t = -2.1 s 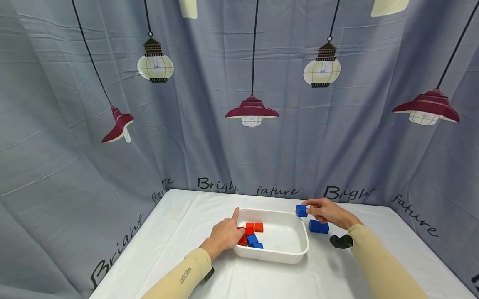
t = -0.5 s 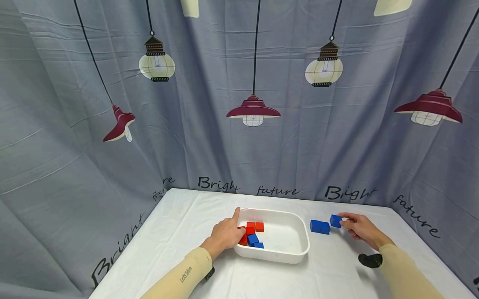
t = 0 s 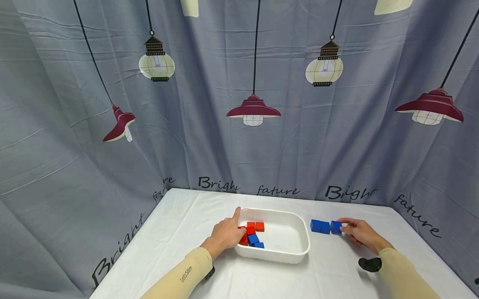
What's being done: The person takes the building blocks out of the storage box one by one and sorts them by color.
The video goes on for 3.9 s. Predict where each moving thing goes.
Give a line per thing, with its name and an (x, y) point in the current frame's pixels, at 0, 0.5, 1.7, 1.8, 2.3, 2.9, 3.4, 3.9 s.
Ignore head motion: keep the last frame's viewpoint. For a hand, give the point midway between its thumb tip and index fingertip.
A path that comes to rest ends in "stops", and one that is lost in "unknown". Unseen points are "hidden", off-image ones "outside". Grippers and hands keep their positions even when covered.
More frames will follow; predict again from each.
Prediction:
right hand: (346, 225) (345, 227) (340, 223) (338, 221) (321, 217) (301, 216) (284, 220) (274, 228)

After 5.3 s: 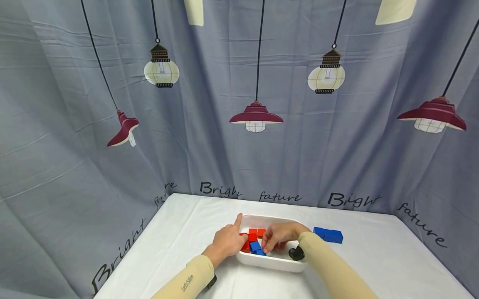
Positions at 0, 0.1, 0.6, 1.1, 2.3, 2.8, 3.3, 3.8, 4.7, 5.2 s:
blue cube block: (261, 252) (261, 252) (264, 252) (267, 251) (267, 250) (271, 243) (282, 231) (291, 220) (318, 218) (331, 220)
right hand: (270, 250) (270, 251) (271, 250) (274, 247) (275, 249) (280, 241) (289, 229) (300, 218) (326, 216) (340, 219)

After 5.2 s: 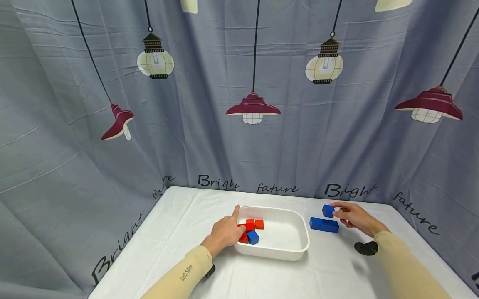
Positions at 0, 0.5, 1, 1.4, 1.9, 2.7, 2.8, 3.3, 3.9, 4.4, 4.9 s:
blue cube block: (328, 211) (339, 215) (343, 221) (342, 227) stops
right hand: (337, 210) (348, 214) (354, 221) (351, 225) (350, 225) (322, 213) (320, 212) (303, 213) (282, 217) (271, 223) (266, 231)

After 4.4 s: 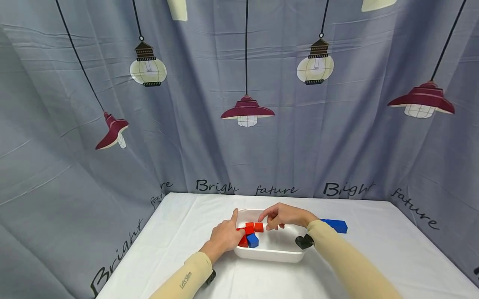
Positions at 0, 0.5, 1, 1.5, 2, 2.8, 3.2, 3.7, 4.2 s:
blue cube block: (253, 241) (253, 241) (253, 241) (256, 240) (259, 239) (259, 239) (260, 239) (266, 227) (277, 218)
right hand: (269, 226) (265, 233) (265, 237) (264, 237) (266, 236) (268, 238) (268, 235) (273, 226) (284, 217)

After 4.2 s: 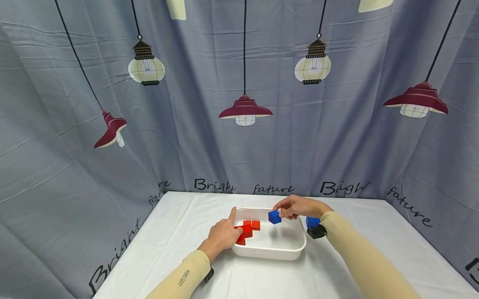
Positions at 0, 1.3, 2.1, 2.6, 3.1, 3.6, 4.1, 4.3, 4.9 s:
blue cube block: (275, 217) (318, 209) (339, 212) (347, 215) (348, 222) stops
right hand: (282, 215) (327, 206) (349, 210) (357, 213) (359, 221) (357, 223) (356, 224) (356, 222) (339, 213)

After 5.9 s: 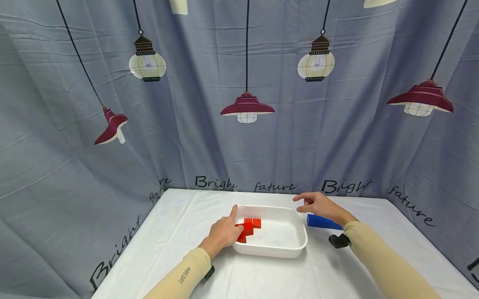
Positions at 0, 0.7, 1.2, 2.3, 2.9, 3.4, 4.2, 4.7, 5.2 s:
right hand: (301, 205) (280, 207) (270, 211) (258, 222) (257, 226) (258, 228) (258, 228) (260, 226) (264, 222)

